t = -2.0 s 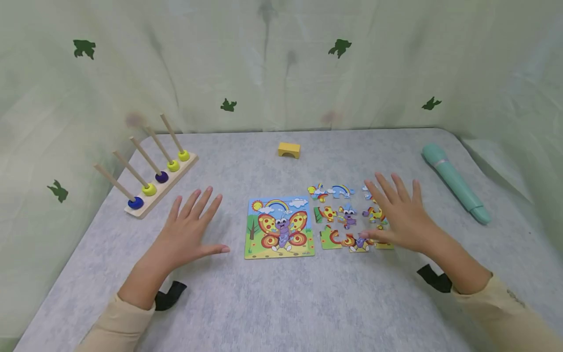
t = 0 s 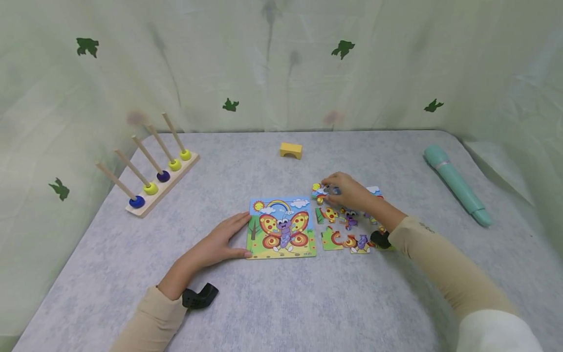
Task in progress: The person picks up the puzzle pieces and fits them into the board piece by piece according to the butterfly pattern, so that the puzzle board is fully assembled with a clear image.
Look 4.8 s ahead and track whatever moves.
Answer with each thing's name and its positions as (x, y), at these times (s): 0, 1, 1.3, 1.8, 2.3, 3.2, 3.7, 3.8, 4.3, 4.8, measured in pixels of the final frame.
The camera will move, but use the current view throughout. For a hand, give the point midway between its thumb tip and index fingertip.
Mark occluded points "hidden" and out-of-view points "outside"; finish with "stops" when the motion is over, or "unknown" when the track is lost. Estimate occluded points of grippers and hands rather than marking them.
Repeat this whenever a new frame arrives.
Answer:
sun puzzle piece: (321, 191) (272, 212) (265, 208) stops
rainbow puzzle piece: (342, 192) (342, 192) (342, 192) (342, 192) (342, 192) (342, 192) (342, 192) (340, 189) (308, 188) (276, 209)
right hand: (314, 190) (265, 215) (259, 211) (256, 209) (281, 191) (335, 188) (336, 192) (335, 190) (305, 191) (276, 210)

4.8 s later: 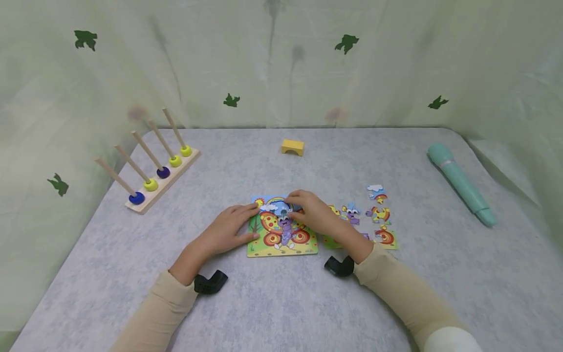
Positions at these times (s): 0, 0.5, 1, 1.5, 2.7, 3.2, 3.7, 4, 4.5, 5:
cloud puzzle piece: (377, 193) (377, 193) (377, 193) hidden (378, 192) (367, 179) (312, 197) (302, 205) stops
left hand: (252, 221) (257, 219) (260, 219) (260, 219) (260, 219) (260, 219) (261, 219) (265, 219) (281, 221) (282, 221)
right hand: (277, 207) (273, 209) (273, 210) (319, 182) (368, 193) (356, 183) (302, 202) (291, 209) (288, 210) (286, 210)

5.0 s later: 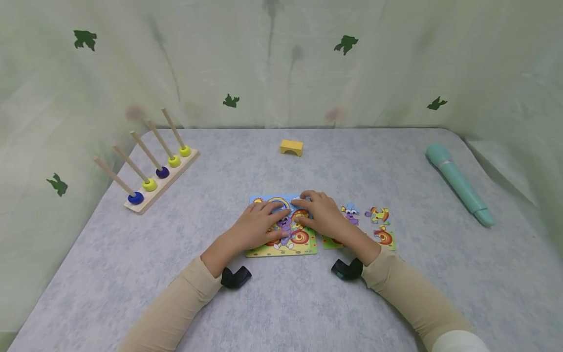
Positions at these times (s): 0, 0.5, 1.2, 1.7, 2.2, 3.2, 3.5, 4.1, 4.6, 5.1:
wing and treetop puzzle piece: (327, 212) (327, 212) (327, 212) (327, 212) (327, 212) (270, 218) (264, 221) stops
left hand: (281, 222) (252, 224) (246, 230) (246, 230) unknown
right hand: (285, 210) (284, 211) (302, 195) (320, 204) (321, 211) (268, 218) (260, 223) (256, 225) (259, 222) (315, 202)

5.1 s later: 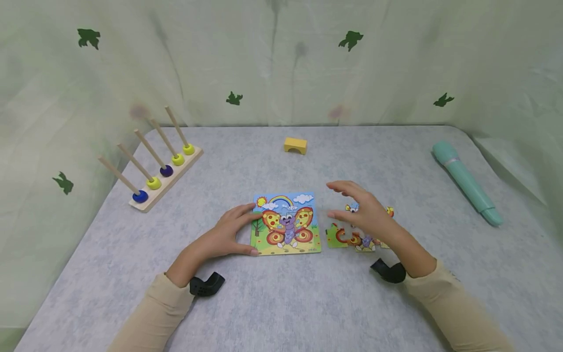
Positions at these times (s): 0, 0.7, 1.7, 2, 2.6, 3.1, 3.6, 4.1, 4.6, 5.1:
butterfly face puzzle piece: (353, 207) (355, 212) (342, 208) (312, 211) (288, 221) stops
right hand: (319, 201) (342, 210) (327, 209) (298, 213) (273, 223) (272, 224) (273, 222) (276, 218) (317, 197) (361, 200)

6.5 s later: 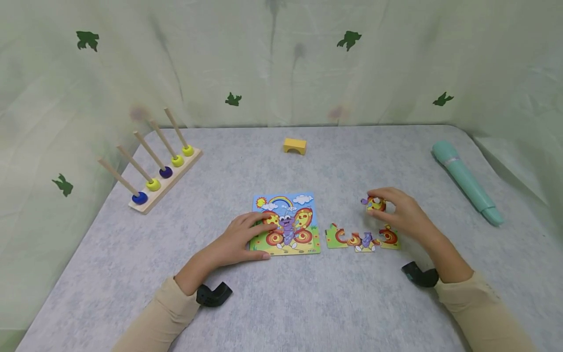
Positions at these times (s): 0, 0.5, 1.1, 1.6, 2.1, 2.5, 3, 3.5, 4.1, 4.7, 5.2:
yellow wing puzzle piece: (374, 203) (324, 211) (303, 220) (301, 219) (301, 222) (303, 220) (304, 214) stops
grass corner puzzle piece: (336, 236) (336, 236) (336, 236) (336, 236) (336, 236) (336, 236) (336, 236) (336, 236) (336, 236) (337, 236) (314, 229)
left hand: (266, 241) (266, 241) (268, 239) (277, 234) (275, 235) (253, 232) unknown
right hand: (359, 204) (309, 212) (287, 222) (284, 223) (291, 221) (290, 220) (297, 211) (327, 224) (328, 235) (329, 236) (308, 229)

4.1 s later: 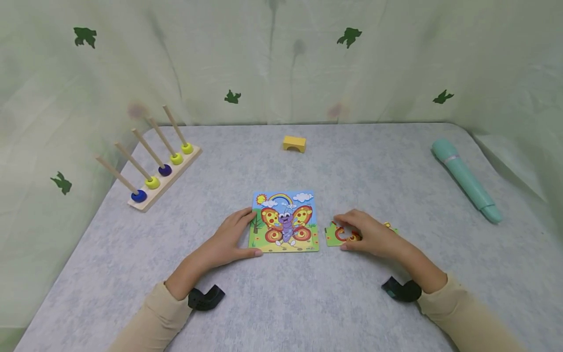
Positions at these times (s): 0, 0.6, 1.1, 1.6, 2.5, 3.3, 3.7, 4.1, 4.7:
grass corner puzzle piece: (336, 235) (336, 234) (314, 228) (275, 229) (268, 232) stops
right hand: (328, 233) (328, 234) (307, 228) (269, 226) (261, 229) (265, 227) (306, 216) (345, 226) (350, 241)

